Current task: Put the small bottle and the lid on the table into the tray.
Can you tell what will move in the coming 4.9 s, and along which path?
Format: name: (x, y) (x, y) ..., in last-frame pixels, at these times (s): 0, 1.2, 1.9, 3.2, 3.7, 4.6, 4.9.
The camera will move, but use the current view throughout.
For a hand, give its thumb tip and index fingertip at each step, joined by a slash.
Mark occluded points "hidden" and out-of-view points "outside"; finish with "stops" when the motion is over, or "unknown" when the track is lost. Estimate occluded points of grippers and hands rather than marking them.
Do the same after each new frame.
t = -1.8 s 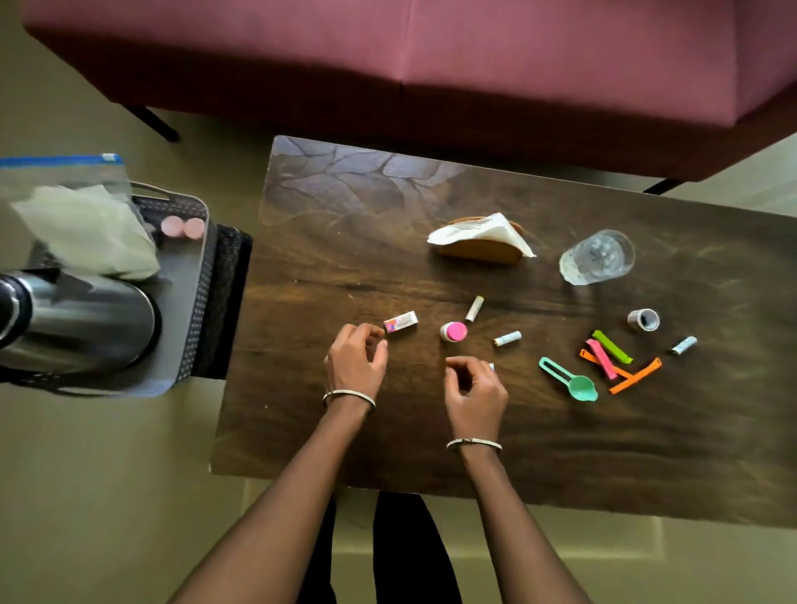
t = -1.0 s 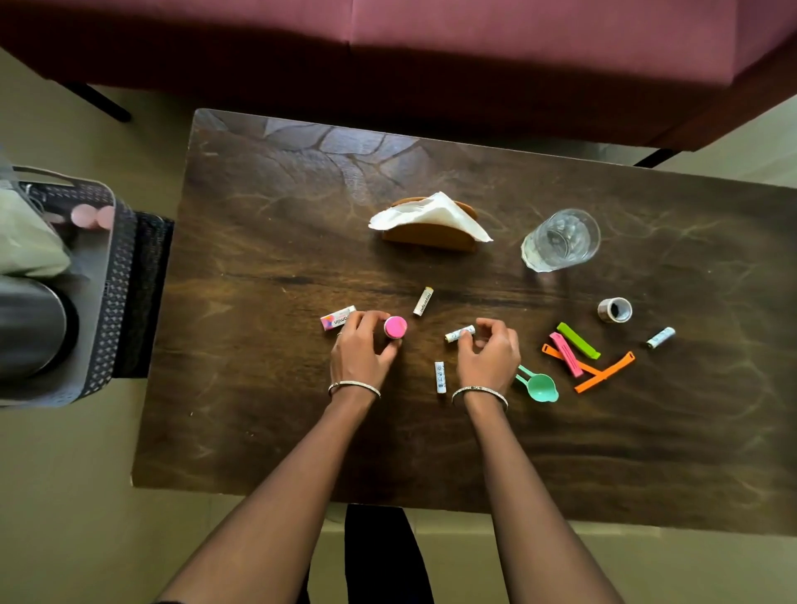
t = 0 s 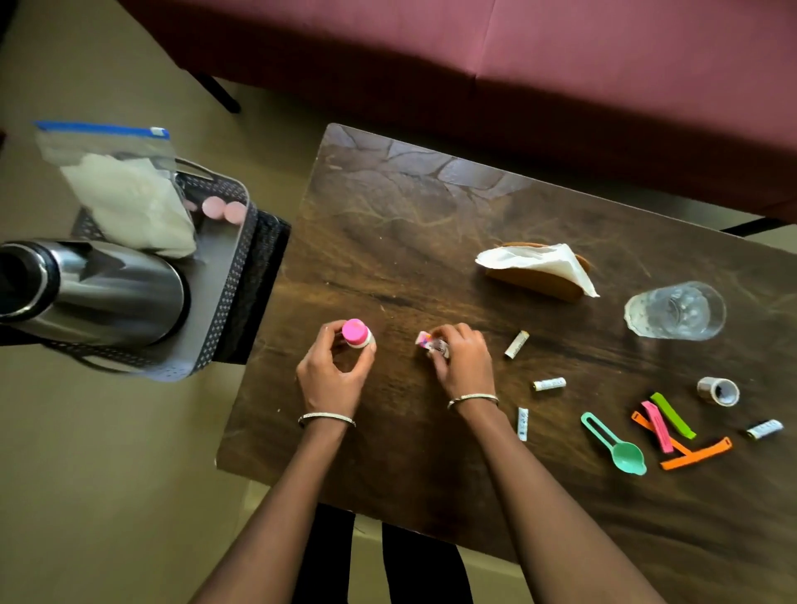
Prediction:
small white bottle with bright pink cap: (357, 334) (199, 224) stops
small white and pink box: (433, 344) (224, 218) (229, 241) (230, 235) stops
left hand: (373, 346)/(353, 329) (203, 233)/(186, 207) (186, 253)/(175, 231) (200, 261)/(201, 249) (348, 336)/(354, 332) (523, 344)/(499, 333) (514, 348)/(505, 340)
right hand: (434, 348)/(433, 333) (218, 236)/(217, 198) (232, 237)/(234, 224) (270, 272)/(265, 260) (400, 354)/(392, 342) (506, 420)/(527, 419) (521, 418)/(526, 416)

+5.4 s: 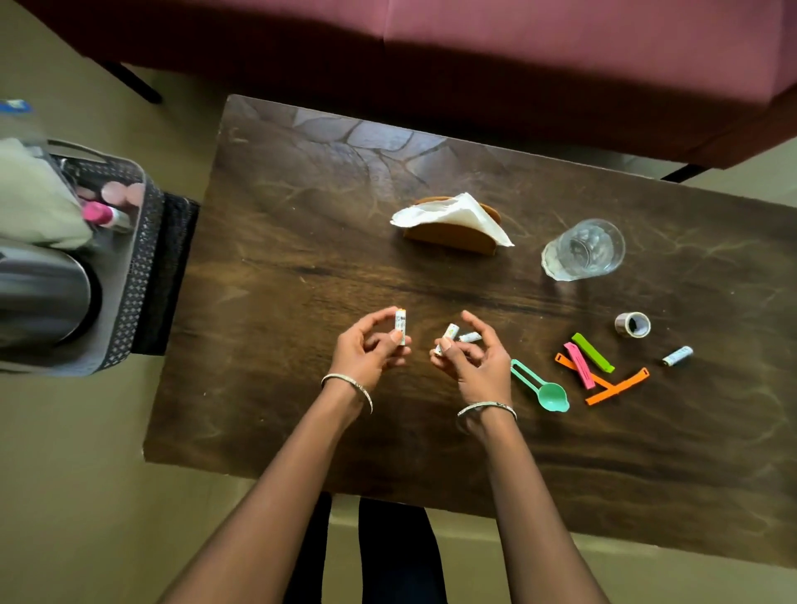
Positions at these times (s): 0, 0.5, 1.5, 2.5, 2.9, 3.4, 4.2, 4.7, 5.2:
white battery with yellow end: (400, 326) (255, 323) (89, 256) (67, 275) (72, 263) (85, 251) (80, 234) stops
white battery with yellow end: (446, 339) (315, 320) (113, 235) (103, 234) (99, 234) (101, 235) (94, 232) (93, 232) (87, 233)
left hand: (398, 335)/(395, 313) (253, 324)/(254, 308) (91, 254)/(87, 246) (77, 277)/(63, 270) (79, 267)/(76, 260) (91, 259)/(85, 244) (87, 247)/(77, 230) (86, 251)/(76, 233) (85, 265)/(72, 249)
right hand: (442, 345)/(458, 318) (309, 324)/(323, 306) (113, 242)/(117, 233) (109, 235)/(111, 228) (108, 237)/(108, 232) (113, 237)/(119, 234) (110, 232)/(120, 234) (111, 236)/(120, 237) (111, 237)/(115, 232)

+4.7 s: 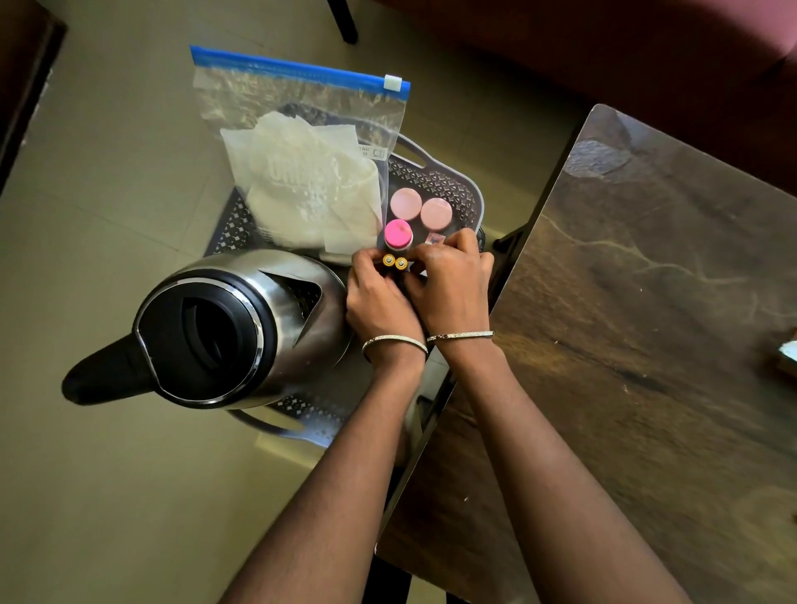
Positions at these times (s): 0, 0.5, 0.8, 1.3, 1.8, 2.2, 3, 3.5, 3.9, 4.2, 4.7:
white battery with yellow end: outside outside outside outside outside outside outside outside outside (765, 550) (444, 378)
white battery with yellow end: hidden hidden hidden hidden outside outside outside outside outside outside (557, 410)
left hand: (382, 283)/(376, 255) (382, 304)/(371, 278) (402, 326)/(397, 306) (622, 465)/(626, 450) outside outside outside outside outside outside/(771, 539) (462, 380)/(449, 370)
right hand: (409, 267)/(412, 267) (413, 270)/(408, 258) (459, 292)/(456, 280) (663, 468)/(660, 459) outside outside outside outside outside outside (549, 411)/(554, 387)

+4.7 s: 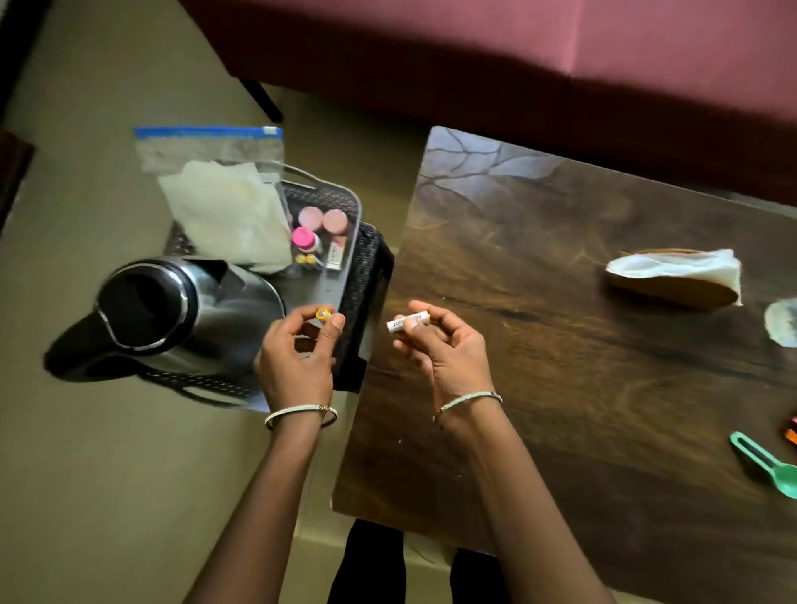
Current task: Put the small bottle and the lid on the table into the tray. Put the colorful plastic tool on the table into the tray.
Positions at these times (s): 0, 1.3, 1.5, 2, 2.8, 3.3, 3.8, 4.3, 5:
white battery with yellow end: (325, 316) (293, 273) stops
white battery with yellow end: (408, 321) (310, 271) (310, 271) (310, 270) (305, 269) stops
left hand: (336, 313)/(329, 311) (292, 277)/(284, 269) (292, 277)/(283, 268) (292, 275)/(283, 265) (292, 278)/(282, 265) (289, 281)/(279, 265) (288, 308)/(278, 291) (427, 361)/(429, 354) (764, 483)/(773, 481)
right hand: (405, 325)/(410, 310) (310, 276)/(313, 265) (309, 275)/(313, 265) (309, 272)/(316, 263) (304, 275)/(310, 261) (306, 276)/(318, 257) (333, 275)/(334, 267) (472, 359)/(471, 357) outside

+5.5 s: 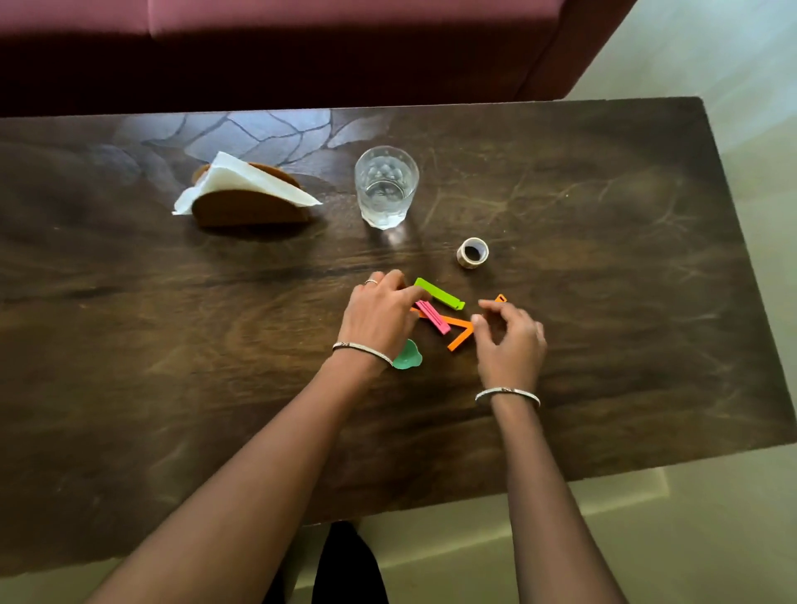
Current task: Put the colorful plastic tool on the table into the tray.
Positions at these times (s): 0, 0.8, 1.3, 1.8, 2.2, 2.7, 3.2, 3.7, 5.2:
pink bag clip: (432, 316) (383, 302) (147, 365) outside outside outside outside stops
lime green bag clip: (440, 294) (444, 289) (218, 345) outside outside outside outside stops
left hand: (419, 307)/(426, 291) (376, 317)/(371, 309) (123, 385)/(115, 381) outside outside outside outside outside (375, 355)/(375, 323)
right hand: (479, 315)/(480, 304) (449, 311)/(450, 302) (198, 380)/(206, 369) outside outside outside outside outside (484, 284)/(497, 267)

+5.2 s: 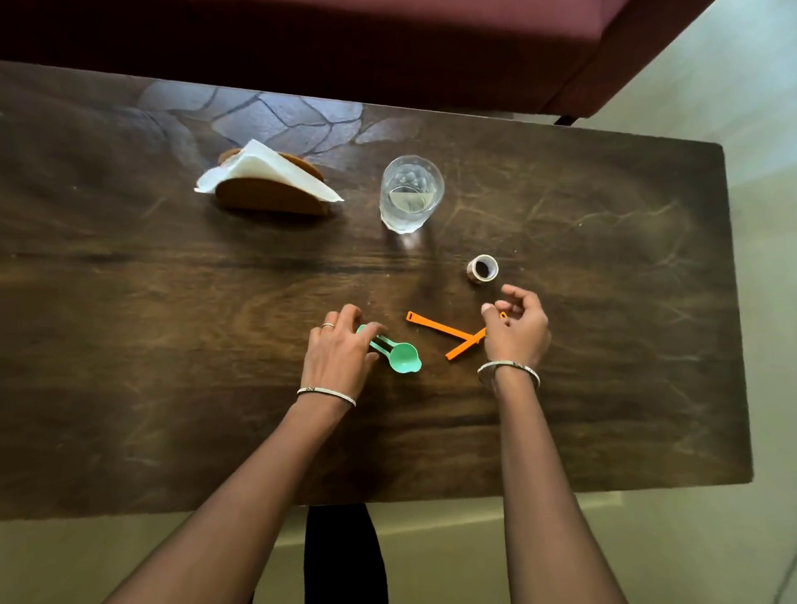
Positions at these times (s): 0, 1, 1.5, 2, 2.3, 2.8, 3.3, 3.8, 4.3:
mint green plastic scoop: (392, 352) (259, 327) outside outside outside outside outside outside outside
small tape roll: (482, 269) (360, 308) (57, 369) outside outside outside outside stops
left hand: (375, 356)/(379, 326) (247, 358)/(228, 347) outside outside outside outside outside outside outside
right hand: (489, 304)/(502, 289) (354, 322)/(371, 296) (54, 382)/(78, 351) outside outside outside outside outside outside

